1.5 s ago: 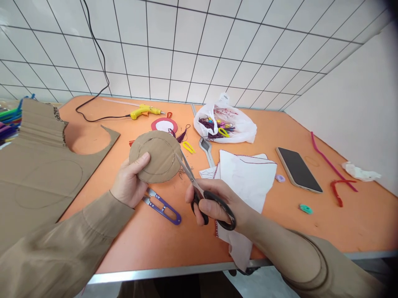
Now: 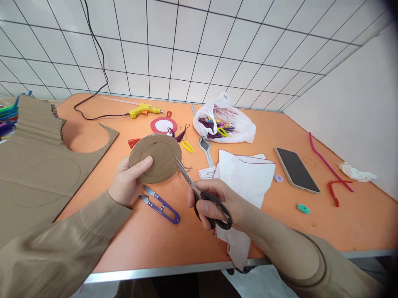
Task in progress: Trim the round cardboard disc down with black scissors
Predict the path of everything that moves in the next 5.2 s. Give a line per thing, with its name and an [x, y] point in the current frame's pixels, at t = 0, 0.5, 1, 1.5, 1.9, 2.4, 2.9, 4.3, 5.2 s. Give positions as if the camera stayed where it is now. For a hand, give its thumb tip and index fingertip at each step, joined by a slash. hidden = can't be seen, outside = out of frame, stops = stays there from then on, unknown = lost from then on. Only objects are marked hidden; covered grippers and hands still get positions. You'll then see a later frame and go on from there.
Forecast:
round cardboard disc: [155, 159] [155, 157] [149, 151] [155, 157] stops
left hand: [154, 154]/[155, 144] [152, 151]/[154, 146] [144, 146]/[146, 138] [151, 150]/[155, 144] [151, 151]/[156, 143] [153, 153]/[157, 145] [155, 154]/[157, 147] [152, 151]/[157, 146] [151, 150]/[154, 143]
right hand: [189, 208]/[193, 204] [182, 211]/[193, 205] [204, 205]/[190, 207] [200, 207]/[190, 205] [194, 209]/[192, 207] [190, 214]/[193, 209] [191, 208]/[195, 208] [196, 204]/[189, 206] [188, 219]/[192, 210]

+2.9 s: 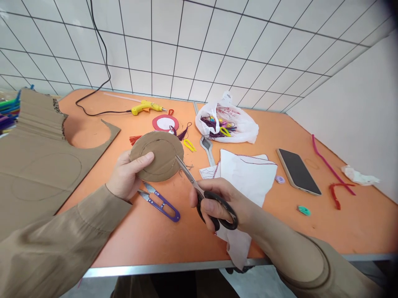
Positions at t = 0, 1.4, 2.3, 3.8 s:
right hand: [193, 206]/[196, 206] [198, 202]/[190, 205] [189, 217]/[193, 208] [189, 212]/[197, 208]

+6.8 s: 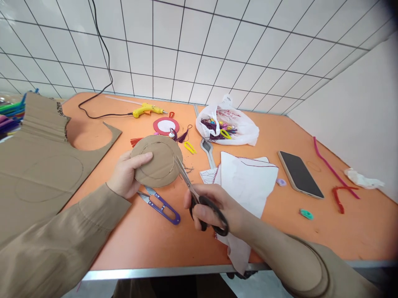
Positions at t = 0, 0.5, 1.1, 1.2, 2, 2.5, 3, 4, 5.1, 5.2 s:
left hand: [155, 151]/[158, 146] [155, 153]/[159, 146] [154, 151]/[158, 145] [154, 152]/[158, 144] [158, 155]/[161, 149] [160, 158]/[163, 153] [158, 155]/[161, 151] [156, 155]/[160, 152] [150, 150]/[156, 144] [150, 150]/[155, 144]
right hand: [187, 216]/[190, 212] [200, 211]/[190, 213] [200, 209]/[192, 214] [200, 210]/[192, 214] [188, 220]/[193, 214] [190, 216]/[194, 211] [189, 214]/[193, 210] [184, 210]/[190, 208] [195, 203]/[188, 202] [195, 203]/[187, 202]

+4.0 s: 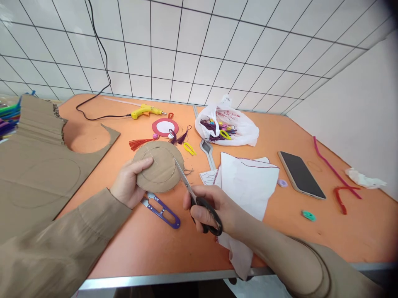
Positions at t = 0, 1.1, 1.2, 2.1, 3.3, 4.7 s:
round cardboard disc: [158, 166] [153, 160] [153, 163] [155, 164] [170, 188] [160, 159]
black-handled scissors: [195, 199] [198, 196] [196, 198] [199, 201] [207, 181] [208, 186]
left hand: [155, 158]/[159, 154] [148, 153]/[155, 146] [149, 153]/[154, 146] [153, 154]/[159, 148] [169, 177]/[181, 171] [157, 157]/[159, 149]
right hand: [184, 216]/[190, 212] [195, 209]/[188, 206] [195, 209]/[187, 206] [201, 212]/[186, 211] [192, 192]/[196, 188] [202, 198]/[194, 193]

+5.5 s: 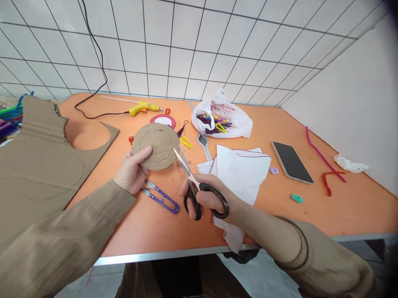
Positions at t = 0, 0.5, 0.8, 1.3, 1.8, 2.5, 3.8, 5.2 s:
round cardboard disc: [156, 147] [156, 148] [157, 148] [159, 151] [158, 154] stops
left hand: [154, 146]/[155, 139] [155, 147]/[155, 140] [155, 147]/[155, 137] [159, 154]/[159, 146] [154, 148]/[158, 140] [157, 150]/[159, 144] [156, 150]/[160, 145] [159, 152]/[160, 149]
right hand: [195, 196]/[184, 197] [192, 195]/[184, 197] [192, 195]/[184, 198] [181, 200]/[184, 194] [181, 203]/[186, 196] [181, 202]/[187, 197] [193, 191]/[185, 197] [181, 201]/[188, 199]

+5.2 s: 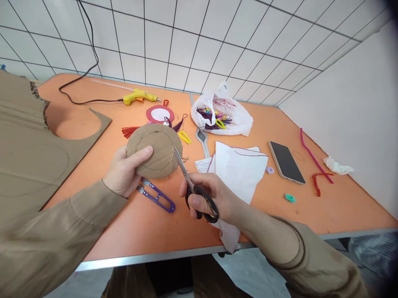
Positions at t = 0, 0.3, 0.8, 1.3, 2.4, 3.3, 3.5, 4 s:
round cardboard disc: [154, 151] [154, 150] [155, 150] [145, 140] [154, 149] stops
left hand: [156, 145]/[156, 142] [154, 145]/[155, 142] [154, 144]/[155, 139] [142, 134]/[144, 125] [154, 144]/[156, 139] [156, 146]/[155, 141] [157, 147]/[156, 142] [154, 144]/[155, 138]
right hand: [180, 203]/[186, 198] [180, 202]/[189, 198] [182, 197]/[188, 196] [184, 215]/[182, 203] [181, 211]/[186, 199] [181, 208]/[187, 200] stops

